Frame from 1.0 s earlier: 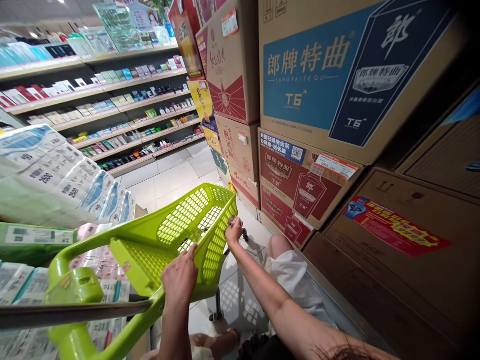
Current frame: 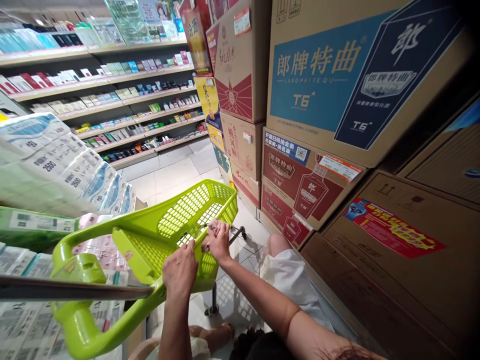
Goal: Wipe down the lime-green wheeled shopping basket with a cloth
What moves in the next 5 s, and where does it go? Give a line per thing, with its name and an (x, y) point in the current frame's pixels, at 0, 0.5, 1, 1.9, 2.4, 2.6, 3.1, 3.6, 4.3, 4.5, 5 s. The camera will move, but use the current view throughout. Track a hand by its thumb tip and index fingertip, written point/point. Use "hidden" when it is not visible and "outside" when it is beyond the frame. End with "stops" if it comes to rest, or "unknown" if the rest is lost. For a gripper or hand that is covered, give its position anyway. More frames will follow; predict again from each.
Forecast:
pale pink cloth: (212, 231) (229, 209) (211, 233) (209, 248) (222, 229) (204, 242) (174, 265) (180, 267) (202, 246) (202, 259) (178, 268)
left hand: (188, 254)/(194, 244) (188, 255)/(194, 246) (186, 251)/(181, 248) (185, 247)/(181, 246) (186, 252)/(183, 242) (177, 270)/(179, 254) unknown
right hand: (216, 221)/(218, 217) (225, 210)/(227, 208) (212, 238)/(212, 227) (206, 255)/(204, 244) (218, 238)/(218, 229) (206, 250)/(201, 239) (181, 267)/(166, 266) (184, 278)/(175, 268) (207, 255)/(201, 244) (200, 270)/(197, 256) (173, 286)/(178, 262)

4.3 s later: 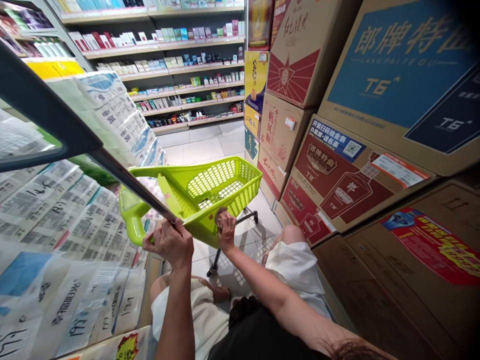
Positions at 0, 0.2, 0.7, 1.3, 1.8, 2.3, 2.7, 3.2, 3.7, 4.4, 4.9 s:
lime-green wheeled shopping basket: (199, 195) (200, 197) (198, 195) (205, 192) (207, 191) (207, 191) (205, 188) (201, 191) (195, 194) (191, 196) (190, 199)
pale pink cloth: (222, 215) (220, 225) (203, 225) (216, 226) (236, 212) (246, 200) (237, 193) (221, 202) (214, 208) (193, 214) (207, 211)
left hand: (178, 221)/(179, 222) (177, 220)/(178, 223) (180, 218)/(180, 222) (193, 214)/(190, 216) (195, 215)/(192, 220) (191, 219)/(190, 223) (194, 216)/(193, 218) (198, 216)/(195, 212) (166, 229)/(168, 218) (164, 232)/(167, 220) (183, 230)/(177, 217)
right hand: (225, 224)/(222, 213) (217, 233)/(217, 221) (197, 238)/(204, 220) (210, 235)/(219, 224) (235, 217)/(236, 210) (242, 197)/(242, 192) (235, 194)/(230, 187) (225, 202)/(215, 198) (209, 210)/(205, 213) (188, 202)/(185, 202) (200, 213)/(205, 197)

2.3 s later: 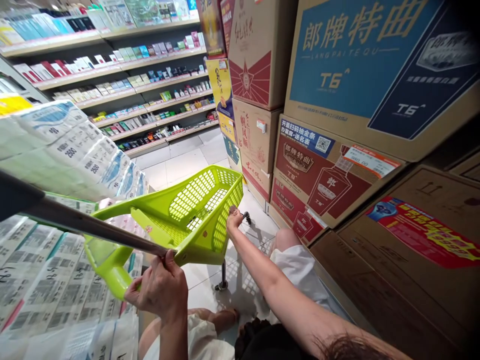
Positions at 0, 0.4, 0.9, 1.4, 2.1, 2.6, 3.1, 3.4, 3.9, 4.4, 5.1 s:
lime-green wheeled shopping basket: (184, 218) (179, 216) (174, 221) (168, 226) (161, 231) (160, 236) (165, 227) (163, 223) (166, 221) (167, 219) (178, 212)
pale pink cloth: (233, 212) (221, 209) (203, 224) (195, 235) (165, 255) (183, 245) (194, 257) (216, 234) (213, 231) (210, 232) (226, 215)
left hand: (168, 257)/(168, 260) (169, 253)/(170, 255) (174, 253)/(171, 247) (134, 280)/(139, 262) (132, 285)/(137, 266) (155, 277)/(148, 259) (148, 287)/(152, 252) (162, 285)/(171, 246) (177, 267)/(175, 243) (174, 244)/(174, 229) (157, 243)/(150, 232)
right hand: (229, 211)/(228, 204) (219, 210)/(213, 204) (208, 222)/(196, 221) (190, 238)/(185, 243) (155, 243)/(153, 242) (175, 249)/(178, 228) (193, 265)/(190, 249) (214, 235)/(216, 221) (205, 241)/(201, 237) (195, 244)/(191, 242) (208, 227)/(207, 225)

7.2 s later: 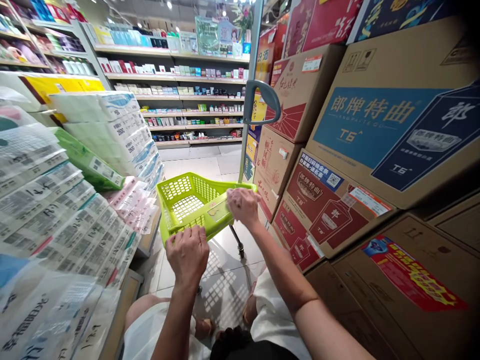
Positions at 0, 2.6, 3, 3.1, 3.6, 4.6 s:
lime-green wheeled shopping basket: (197, 204) (193, 203) (188, 206) (187, 207) (183, 209) (185, 216)
pale pink cloth: (241, 199) hidden (240, 198) (242, 194) (237, 205) (250, 212)
left hand: (203, 229)/(201, 234) (196, 226)/(202, 219) (199, 226)/(204, 211) (203, 225)/(206, 210) (189, 225)/(192, 214) (213, 220)/(213, 223)

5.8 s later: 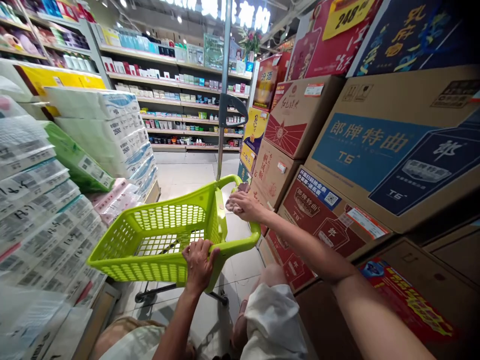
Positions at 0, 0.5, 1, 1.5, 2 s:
lime-green wheeled shopping basket: (171, 235) (166, 239) (163, 240) (173, 237) (177, 236)
pale pink cloth: (233, 204) (227, 198) (219, 225) (216, 207) (214, 196)
left hand: (214, 246)/(213, 250) (218, 259)/(211, 259) (215, 248)/(205, 227) unknown
right hand: (235, 208)/(227, 205) (227, 197)/(230, 199) (218, 214)/(215, 212) (236, 209)/(241, 201) (241, 221)/(235, 206)

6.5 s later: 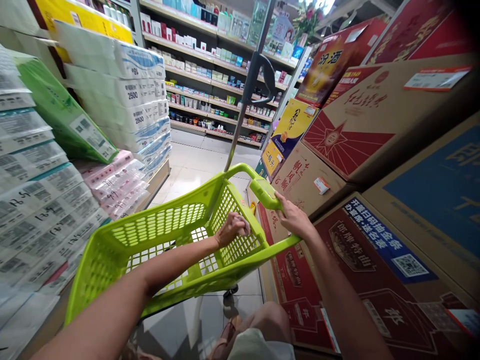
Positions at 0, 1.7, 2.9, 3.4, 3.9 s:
lime-green wheeled shopping basket: (179, 250) (165, 247) (169, 283) stops
pale pink cloth: (243, 226) (224, 188) (219, 268) (246, 287) (243, 310)
left hand: (246, 231)/(241, 230) (226, 198)/(229, 191) (226, 276)/(209, 240) (239, 300)/(230, 272) (247, 336)/(238, 297)
right hand: (278, 210)/(276, 193) (265, 207)/(264, 191) (214, 295)/(222, 255) (250, 298)/(250, 275) (227, 324)/(254, 296)

